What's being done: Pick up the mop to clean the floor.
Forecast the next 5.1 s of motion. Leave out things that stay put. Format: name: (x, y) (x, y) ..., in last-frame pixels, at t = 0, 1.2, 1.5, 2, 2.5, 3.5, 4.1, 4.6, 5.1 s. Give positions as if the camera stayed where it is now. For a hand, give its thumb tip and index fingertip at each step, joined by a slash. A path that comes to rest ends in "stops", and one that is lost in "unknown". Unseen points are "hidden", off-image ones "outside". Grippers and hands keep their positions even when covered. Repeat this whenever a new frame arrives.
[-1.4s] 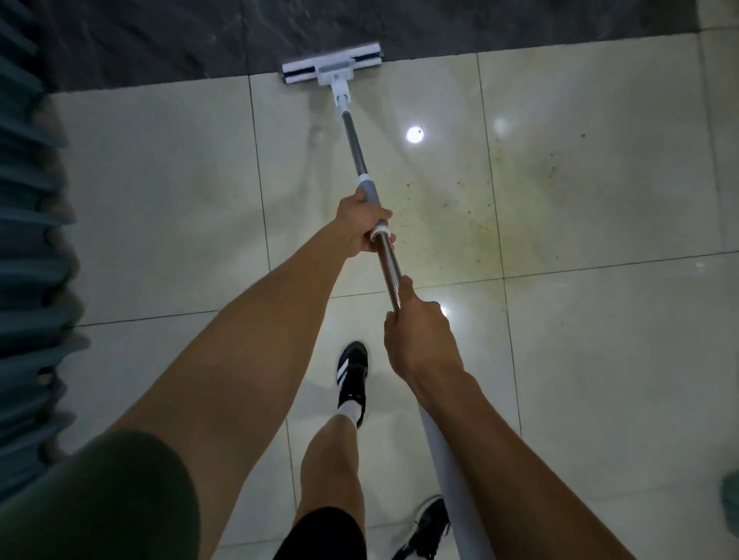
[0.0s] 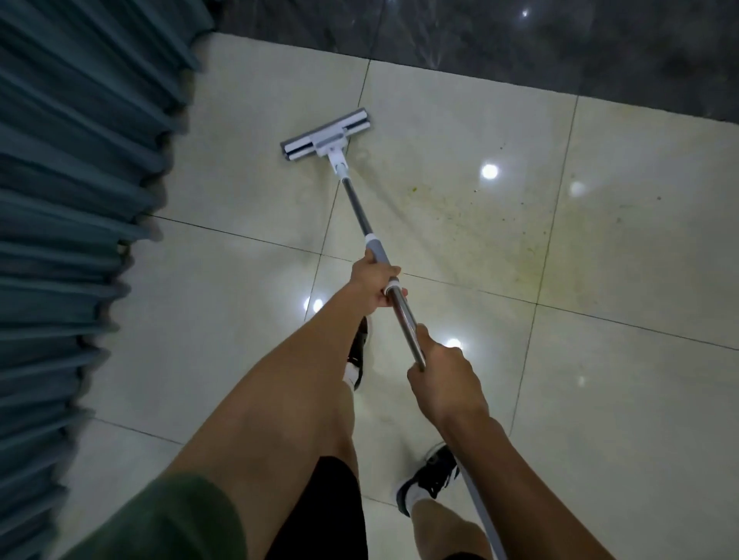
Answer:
white sponge mop with metal pole: (395, 293) (401, 258) (532, 387) (546, 378) (469, 265) outside outside (626, 307) (670, 446)
left hand: (401, 275)/(386, 259) (404, 241)/(395, 242) (518, 357)/(493, 350) (529, 348)/(503, 335) (460, 246)/(447, 246) outside outside/(720, 372) (602, 284)/(582, 281) (650, 409)/(631, 400)
right hand: (422, 362)/(420, 320) (428, 319)/(426, 268) (602, 481)/(580, 408) (624, 462)/(592, 398) (522, 317)/(505, 272) outside outside (693, 372)/(678, 327) (738, 553)/(721, 490)

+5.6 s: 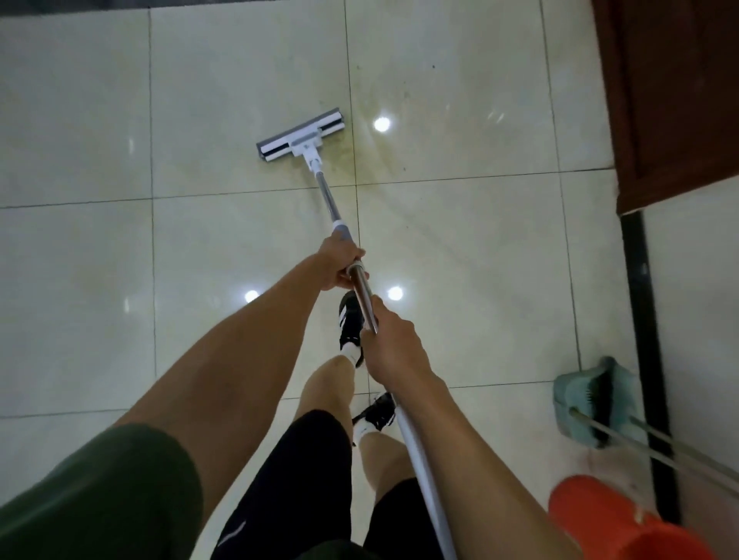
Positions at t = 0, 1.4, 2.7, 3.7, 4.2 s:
white sponge mop with metal pole: (357, 272) (260, 93) (319, 172) (331, 128) (297, 285)
left hand: (357, 248)/(358, 254) (277, 88)/(272, 85) (335, 165)/(334, 157) (350, 126)/(345, 125) (321, 276)/(322, 254)
right hand: (371, 327)/(369, 295) (247, 119)/(267, 103) (293, 204)/(318, 186) (305, 151)/(325, 145) (252, 323)/(281, 309)

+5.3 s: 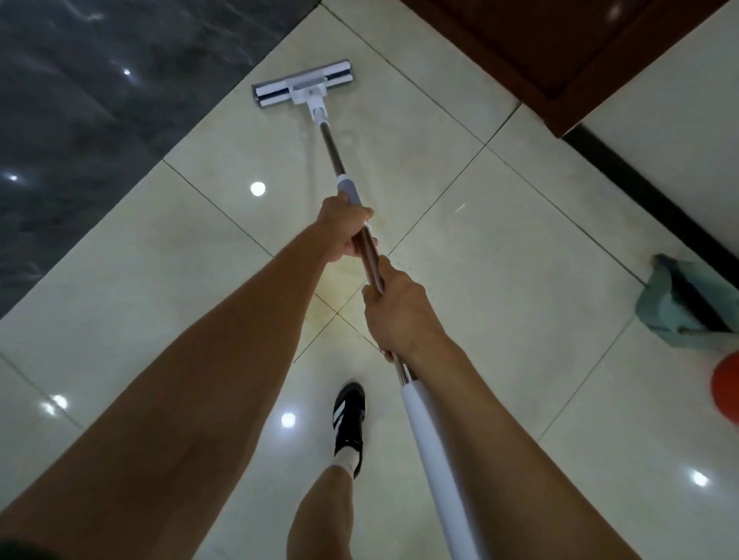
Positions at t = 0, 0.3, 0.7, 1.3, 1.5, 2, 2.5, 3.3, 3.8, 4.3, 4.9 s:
white sponge mop with metal pole: (364, 234) (385, 272) (439, 444) outside outside (460, 370) (468, 352) outside outside outside outside
left hand: (372, 213)/(352, 202) (395, 249)/(380, 239) (446, 404)/(430, 384) outside outside/(451, 542) (464, 336)/(451, 324) (474, 322)/(461, 309) outside outside outside outside
right hand: (371, 284)/(377, 259) (393, 335)/(398, 307) (449, 541)/(451, 495) outside outside (461, 438)/(459, 423) (470, 422)/(469, 402) outside outside outside outside

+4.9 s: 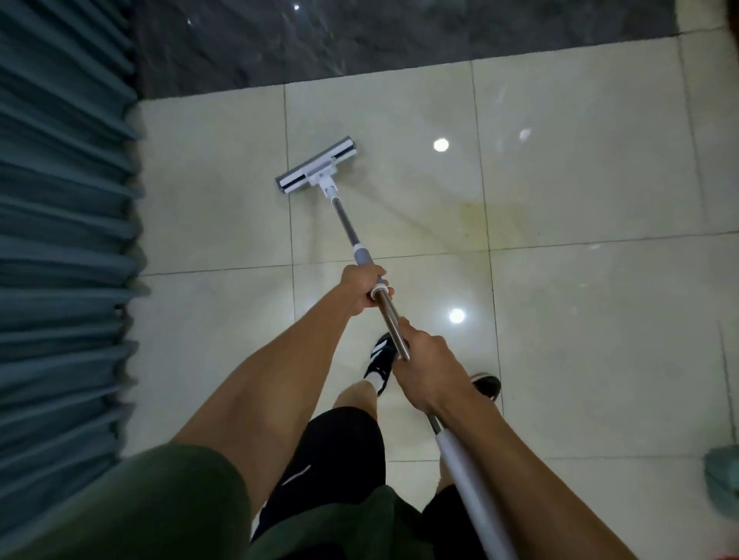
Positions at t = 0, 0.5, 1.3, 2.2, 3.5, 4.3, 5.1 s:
white sponge mop with metal pole: (381, 294) (412, 317) (380, 279) (354, 297) (575, 326) outside outside
left hand: (384, 278)/(379, 276) (407, 292)/(401, 296) (372, 253)/(372, 257) (348, 276)/(348, 276) (546, 303)/(538, 307) (718, 310)/(714, 317) (736, 288)/(730, 291)
right hand: (406, 357)/(394, 319) (467, 377)/(441, 332) (437, 343)/(431, 324) (380, 333)/(379, 313) (643, 360)/(624, 347) outside outside

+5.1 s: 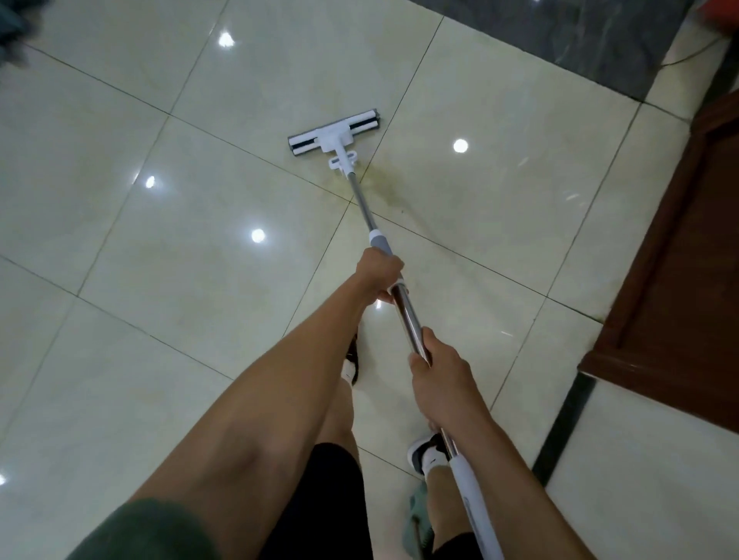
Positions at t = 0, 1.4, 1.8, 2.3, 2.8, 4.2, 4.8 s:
white sponge mop with metal pole: (398, 290) (269, 456) (247, 341) (239, 255) (118, 416) (269, 357) (224, 354)
left hand: (398, 265)/(395, 268) (299, 417)/(297, 418) (280, 315)/(275, 319) (270, 246)/(270, 248) (159, 397)/(160, 396) (304, 351)/(312, 340) (260, 352)/(264, 343)
right hand: (415, 349)/(425, 320) (217, 557)/(238, 518) (192, 396)/(232, 373) (182, 295)/(217, 283) (33, 465)/(72, 449) (200, 380)/(221, 374) (150, 374)/(177, 369)

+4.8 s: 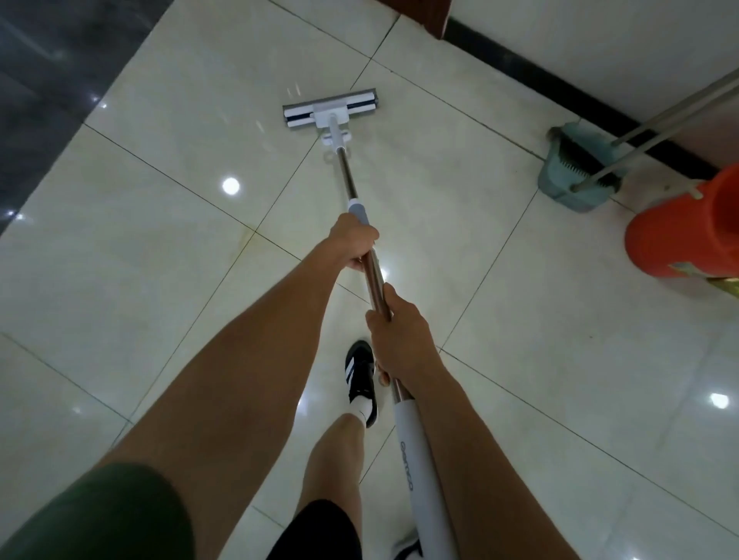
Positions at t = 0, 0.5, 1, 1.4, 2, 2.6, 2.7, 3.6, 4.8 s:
white sponge mop with metal pole: (369, 255) (471, 533) outside (261, 484) (202, 416) (439, 540) outside (392, 381) outside
left hand: (376, 236)/(368, 235) (471, 488)/(456, 479) (462, 559)/(445, 543) (272, 436)/(264, 427) (215, 381)/(206, 386) (431, 490)/(418, 491) (464, 509)/(453, 514) (397, 346)/(385, 346) outside
right hand: (376, 307)/(377, 292) outside outside outside/(268, 559) (244, 502)/(216, 441) outside outside (418, 488)/(410, 440) outside

